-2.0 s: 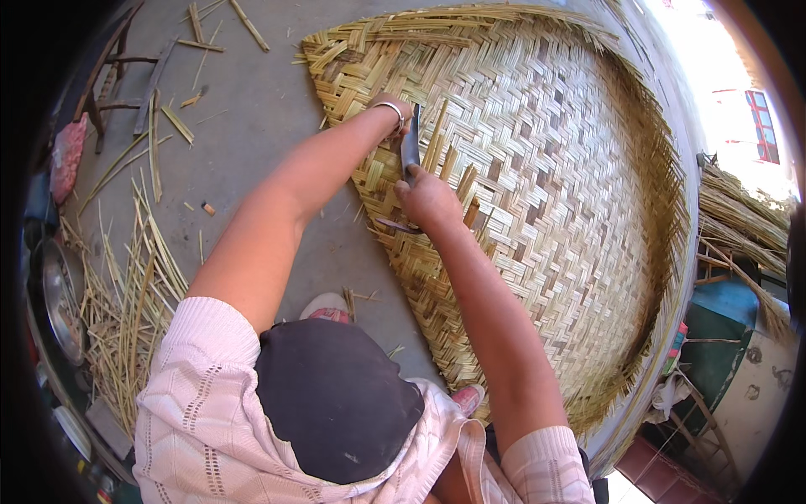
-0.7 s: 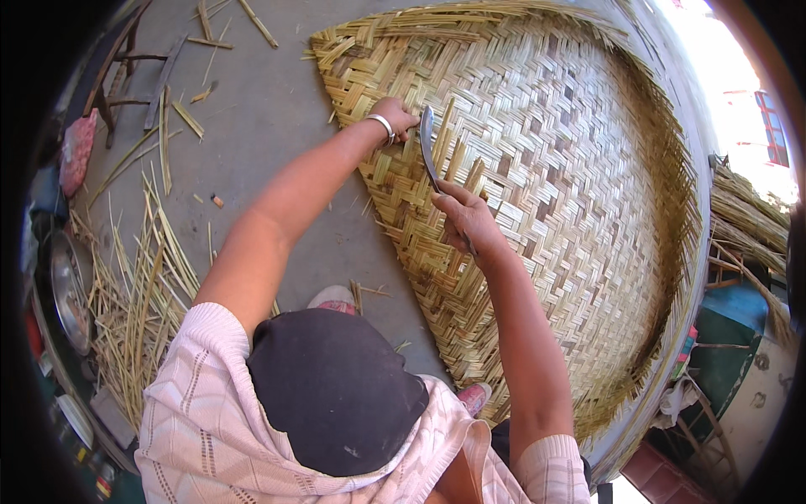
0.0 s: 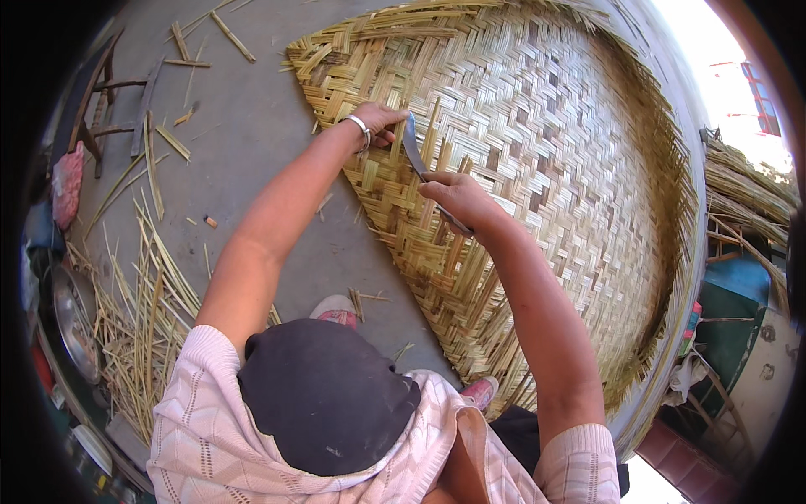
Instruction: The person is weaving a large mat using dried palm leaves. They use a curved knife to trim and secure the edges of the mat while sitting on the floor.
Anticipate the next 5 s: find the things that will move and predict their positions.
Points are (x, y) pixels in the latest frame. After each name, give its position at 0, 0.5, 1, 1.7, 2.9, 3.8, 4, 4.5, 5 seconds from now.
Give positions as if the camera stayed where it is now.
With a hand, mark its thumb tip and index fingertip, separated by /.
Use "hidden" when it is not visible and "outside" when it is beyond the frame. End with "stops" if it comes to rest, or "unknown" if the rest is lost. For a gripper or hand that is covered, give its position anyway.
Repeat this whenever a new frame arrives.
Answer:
curved metal knife: (417, 159) (408, 159) (408, 162) (436, 252) (452, 181) (438, 210) (438, 209) (436, 202) (432, 196)
left hand: (412, 113)/(403, 123) (406, 124)/(393, 123) (406, 133)/(387, 134) (423, 129)/(419, 130) (440, 182)/(435, 174) (425, 160)/(420, 164) (420, 164)/(414, 168) (419, 150)/(412, 158) (425, 149)/(416, 160)
right hand: (421, 189)/(426, 183) (402, 196)/(413, 178) (401, 200)/(409, 188) (466, 313)/(462, 279) (466, 216)/(465, 197) (452, 268)/(449, 242) (443, 257)/(444, 236) (444, 247)/(446, 230) (432, 237)/(437, 217)

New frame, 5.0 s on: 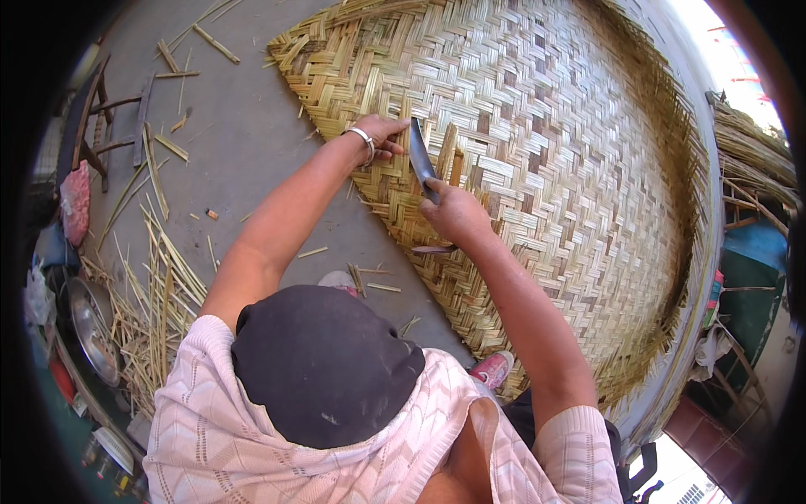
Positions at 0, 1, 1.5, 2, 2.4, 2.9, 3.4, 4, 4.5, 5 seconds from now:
curved metal knife: (423, 164) (417, 164) (422, 177) (479, 193) (444, 196) (433, 189) (427, 184) (427, 181) (461, 241) (459, 216)
left hand: (413, 120)/(406, 133) (410, 126)/(400, 136) (409, 139)/(392, 124) (420, 138)/(419, 129) (423, 155)/(416, 158) (415, 131)/(414, 143) (415, 134)/(411, 142) (421, 151)/(403, 155) (419, 154)/(401, 148) (433, 165)/(431, 168)
right hand: (426, 204)/(431, 185) (417, 208)/(420, 188) (427, 229)/(431, 212) (500, 261)/(494, 232) (457, 247)/(457, 227) (446, 233)/(447, 213) (429, 226)/(434, 208) (429, 227)/(433, 214) (487, 305)/(485, 272) (478, 273)/(472, 245)

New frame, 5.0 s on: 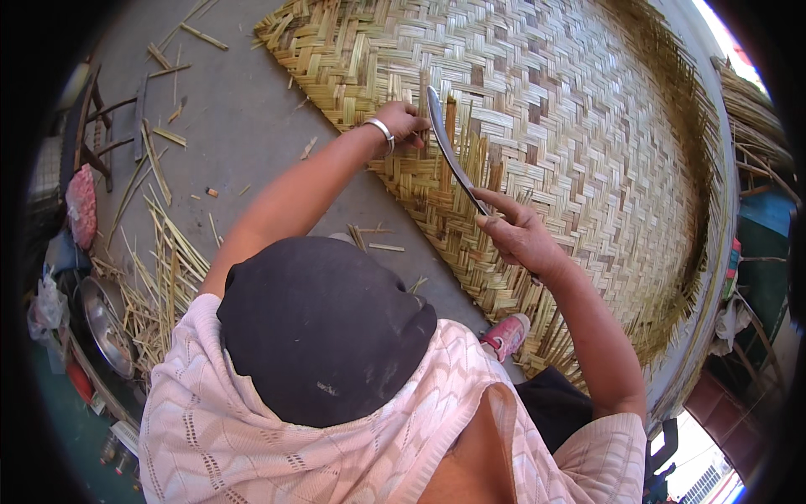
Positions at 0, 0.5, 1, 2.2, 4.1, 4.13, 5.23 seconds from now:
curved metal knife: (455, 164) (436, 155) (432, 147) (491, 162) (451, 172) (451, 172) (447, 167)
left hand: (429, 121)/(427, 126) (416, 113)/(412, 122) (423, 125)/(416, 130) (445, 140)/(446, 136) (431, 132)/(428, 143) (431, 132)/(428, 143) (435, 127)/(424, 141)
right hand: (479, 221)/(472, 194) (453, 200)/(453, 180) (434, 187)/(441, 165) (513, 232)/(509, 201) (465, 219)/(465, 201) (463, 220)/(464, 201) (449, 213)/(452, 186)

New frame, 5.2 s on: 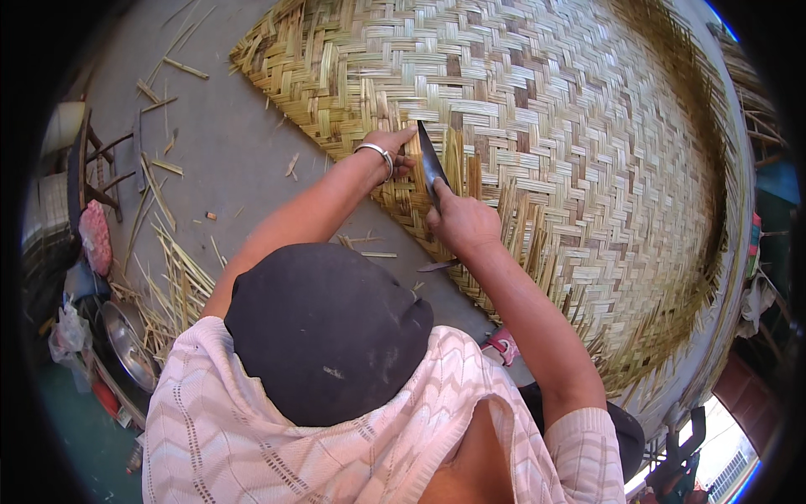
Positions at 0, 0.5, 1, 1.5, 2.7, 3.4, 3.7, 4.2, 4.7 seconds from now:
curved metal knife: (432, 166) (434, 169) (469, 58) (341, 20) (405, 159) (448, 141) (444, 124) (387, 97) (419, 78)
short flat palm leaf strip: hidden hidden (250, 265) (250, 265) (250, 265) (263, 277) (244, 255) (325, 162) (360, 176)
left hand: (418, 126)/(411, 142) (423, 154)/(392, 150) (412, 147)/(393, 150) (341, 224)/(336, 231) (214, 242)/(214, 247) (289, 269)/(281, 275) (259, 232)/(260, 234) (349, 159)/(359, 160) (364, 168)/(400, 160)
right hand: (438, 214)/(441, 186) (441, 222)/(446, 192) (476, 172)/(485, 100) (355, 103)/(359, 52) (484, 238)/(481, 193) (543, 270)/(537, 213) (518, 245)/(511, 216) (360, 125)/(376, 124) (385, 114)/(400, 101)

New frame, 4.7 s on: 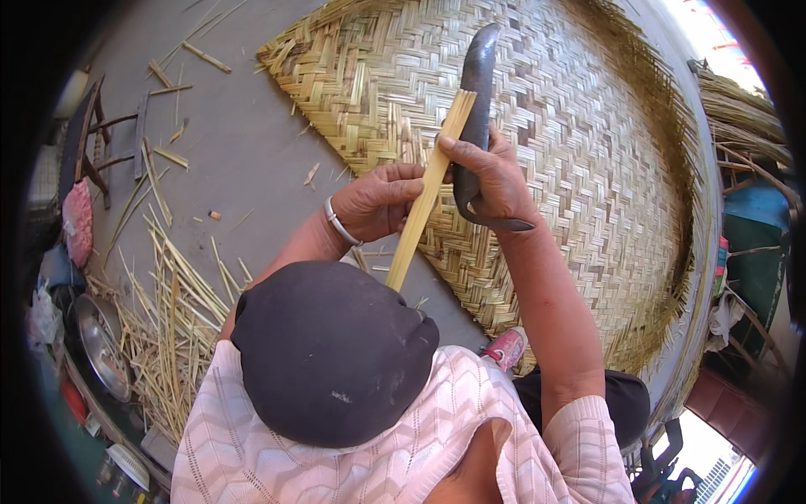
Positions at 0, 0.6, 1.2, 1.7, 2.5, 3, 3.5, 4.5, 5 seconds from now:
curved metal knife: (475, 113) (464, 141) (457, 155) (458, 183) (455, 187) (454, 188) (438, 194) (400, 210) (396, 200)
short flat palm leaf strip: (431, 186) (435, 210) (425, 209) (354, 113) (361, 91) (358, 93) (331, 92) (350, 96) (352, 92)
left hand: (415, 182)/(440, 180) (445, 230)/(446, 227) (428, 226)/(425, 224) (368, 121)/(368, 121) (377, 118)/(373, 113) (377, 120)/(372, 119) (368, 123)/(366, 123) (377, 122)/(374, 122) (380, 122)/(375, 122)
right hand: (446, 139)/(451, 129) (441, 169)/(444, 154) (431, 169)/(437, 161) (438, 204)/(448, 197) (435, 212)/(444, 202) (434, 211)/(446, 205) unknown

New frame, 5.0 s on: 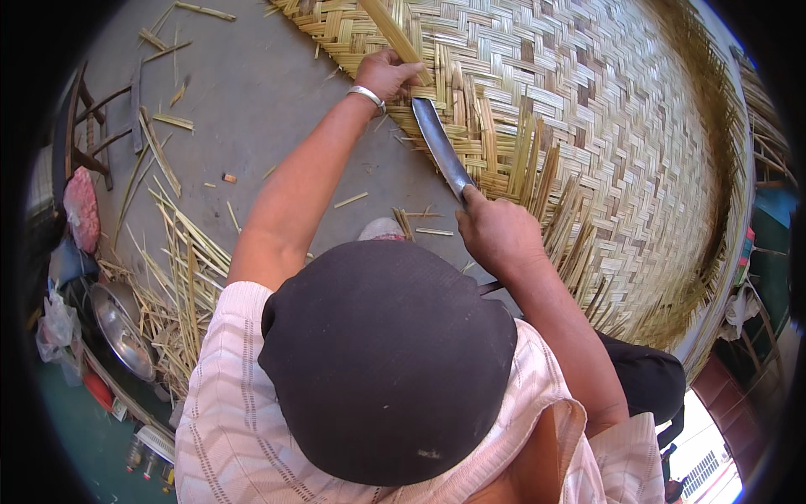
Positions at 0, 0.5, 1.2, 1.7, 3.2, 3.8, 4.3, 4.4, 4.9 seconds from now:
curved metal knife: (446, 156) (441, 159) (440, 160) (453, 173) (452, 169) (453, 170) (466, 132) (467, 110) (469, 57)
short flat palm leaf strip: (390, 30) (404, 23) (423, 27) (421, 25) (433, 40) (425, 31) (427, 30) (427, 29) (420, 15)
left hand: (422, 64)/(416, 64) (428, 60)/(420, 58) (434, 38)/(426, 38) (431, 46)/(424, 48) (440, 51)/(435, 47) (434, 49)/(425, 49) (433, 32)/(424, 32) (432, 29)/(423, 30) (438, 2)/outside
right hand: (468, 221)/(475, 203) (457, 226)/(462, 193) (458, 229)/(458, 189) (487, 242)/(479, 205) (476, 239)/(472, 207) (481, 242)/(476, 206) (503, 214)/(496, 172) (500, 189)/(493, 146) (514, 108)/(503, 83)

